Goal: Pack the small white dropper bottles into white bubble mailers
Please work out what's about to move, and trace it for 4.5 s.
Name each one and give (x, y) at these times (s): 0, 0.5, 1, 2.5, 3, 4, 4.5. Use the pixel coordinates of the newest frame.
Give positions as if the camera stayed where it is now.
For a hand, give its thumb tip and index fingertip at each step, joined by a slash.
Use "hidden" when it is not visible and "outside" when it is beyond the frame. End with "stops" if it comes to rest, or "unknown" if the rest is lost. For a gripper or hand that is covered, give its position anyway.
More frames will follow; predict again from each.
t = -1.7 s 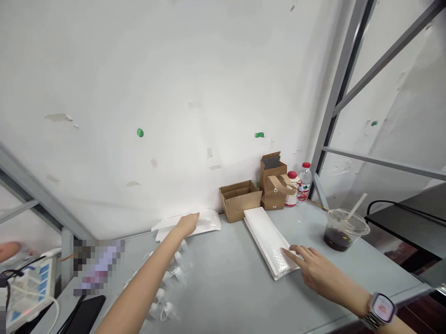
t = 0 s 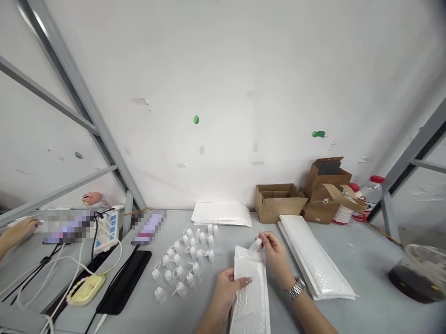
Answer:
small white dropper bottle: (256, 245) (257, 255) hidden hidden hidden hidden hidden
small white dropper bottle: (210, 255) (210, 255) (210, 255) (210, 255) (211, 254) (241, 229) (248, 239)
left hand: (252, 277)/(250, 271) (245, 266)/(247, 271) unknown
right hand: (263, 232)/(261, 239) (253, 244)/(255, 250) (221, 246)/(219, 243) (245, 244)/(247, 254) (217, 254)/(217, 257) (241, 236)/(239, 226) (248, 243)/(247, 231)

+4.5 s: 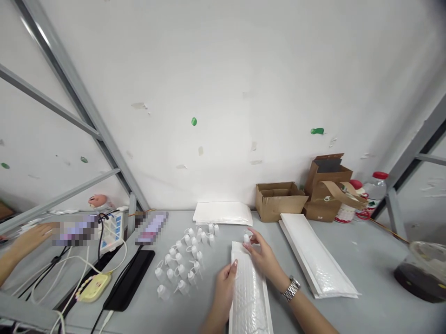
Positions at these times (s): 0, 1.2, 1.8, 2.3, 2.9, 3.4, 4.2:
white bubble mailer: (249, 291) (246, 298) (245, 295) (244, 281) (249, 297) (307, 237) (310, 246)
left hand: (238, 261)/(244, 274) (234, 262)/(235, 278) (233, 261)/(240, 272) (248, 259)/(243, 249) (251, 261)/(249, 255) (243, 262)/(243, 251) (248, 275)/(242, 257)
right hand: (247, 243)/(246, 231) (234, 248)/(242, 265) (238, 252)/(240, 256) (265, 249)/(260, 263) (255, 257)/(263, 267) (340, 256)/(330, 248) (352, 281)/(334, 268)

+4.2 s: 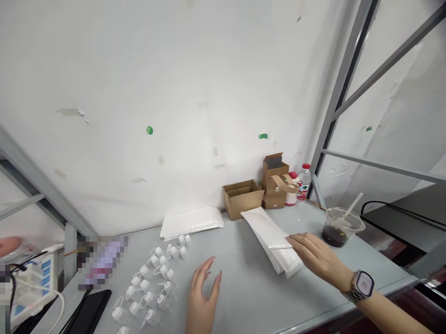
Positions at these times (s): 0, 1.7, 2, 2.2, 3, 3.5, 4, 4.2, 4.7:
white bubble mailer: (267, 230) (211, 283) (214, 276) (217, 266) (233, 277) (232, 287) (284, 212) (274, 235) (273, 234)
right hand: (295, 248)/(283, 243) (240, 290)/(224, 275) (243, 276)/(221, 263) (243, 257)/(224, 246) (238, 226)/(233, 231) (236, 242)/(236, 238) (310, 231)/(300, 223) (301, 250)/(290, 244) (298, 266)/(289, 249)

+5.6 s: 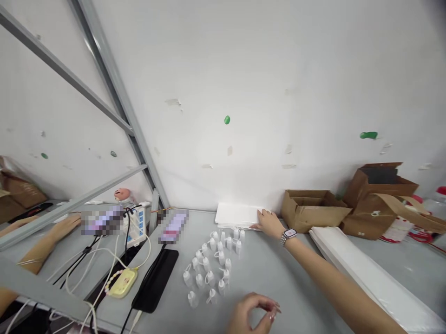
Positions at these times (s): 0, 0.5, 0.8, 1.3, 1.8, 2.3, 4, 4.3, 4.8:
white bubble mailer: (241, 215) (243, 217) (256, 192) (319, 293) (290, 304) (302, 320) (274, 297) (277, 295) (281, 302)
small white dropper bottle: (242, 236) (242, 236) (242, 236) (242, 236) (242, 236) (243, 239) hidden (288, 259) (293, 276)
left hand: (272, 314)/(279, 309) (274, 326)/(281, 317) (281, 326)/(287, 321) (276, 296)/(278, 293) (268, 315)/(266, 300) (242, 306)/(236, 287) (276, 287)/(273, 274) (285, 302)/(279, 288) (286, 303)/(282, 294)
right hand: (250, 223)/(257, 213) (254, 224)/(258, 221) (275, 208)/(274, 210) (332, 279)/(324, 274) (281, 268)/(279, 281) (242, 242)/(240, 237) unknown

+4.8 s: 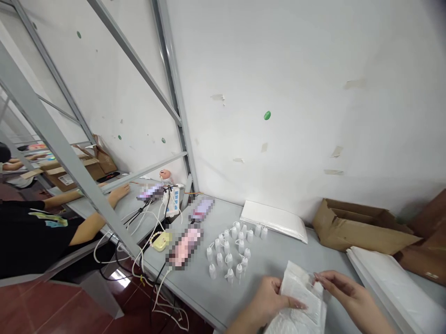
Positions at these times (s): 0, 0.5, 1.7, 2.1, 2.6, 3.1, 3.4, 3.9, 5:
white bubble mailer: (300, 304) (290, 305) (291, 312) (288, 303) (288, 305) (288, 306) (288, 308) (295, 319) (290, 305)
small white dropper bottle: (264, 233) (264, 233) (264, 233) (264, 233) (264, 233) (259, 231) (277, 234) (305, 256) hidden
left hand: (307, 307)/(302, 299) (281, 269)/(286, 286) (281, 267)/(289, 276) (275, 265)/(286, 277) (274, 264)/(283, 279) (275, 265)/(281, 280) (276, 265)/(282, 278) (283, 270)/(291, 279) (274, 257)/(276, 259)
right hand: (317, 279)/(315, 283) (302, 271)/(304, 285) (290, 256)/(291, 261) (290, 256)/(281, 258) (270, 224)/(269, 218) (258, 222)/(257, 227) (276, 225)/(277, 231) (301, 242)/(300, 248) (302, 273)/(298, 260)

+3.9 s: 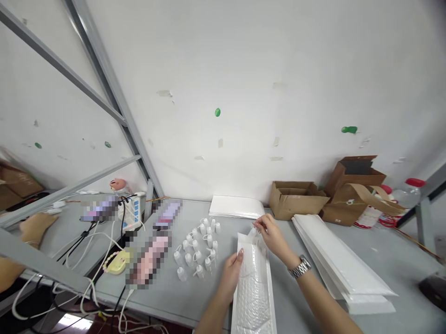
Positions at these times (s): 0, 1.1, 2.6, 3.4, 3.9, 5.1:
white bubble mailer: (254, 288) (249, 277) (300, 240) (317, 249) stops
left hand: (244, 250)/(252, 256) (235, 242)/(239, 242) (267, 277)/(258, 246) (255, 284)/(257, 269) (250, 299)/(253, 284) (246, 304)/(250, 287)
right hand: (256, 222)/(256, 228) (258, 248)/(256, 238) (330, 249)/(323, 245) (331, 283)/(328, 250) (241, 216)/(245, 206) (248, 216)/(242, 207)

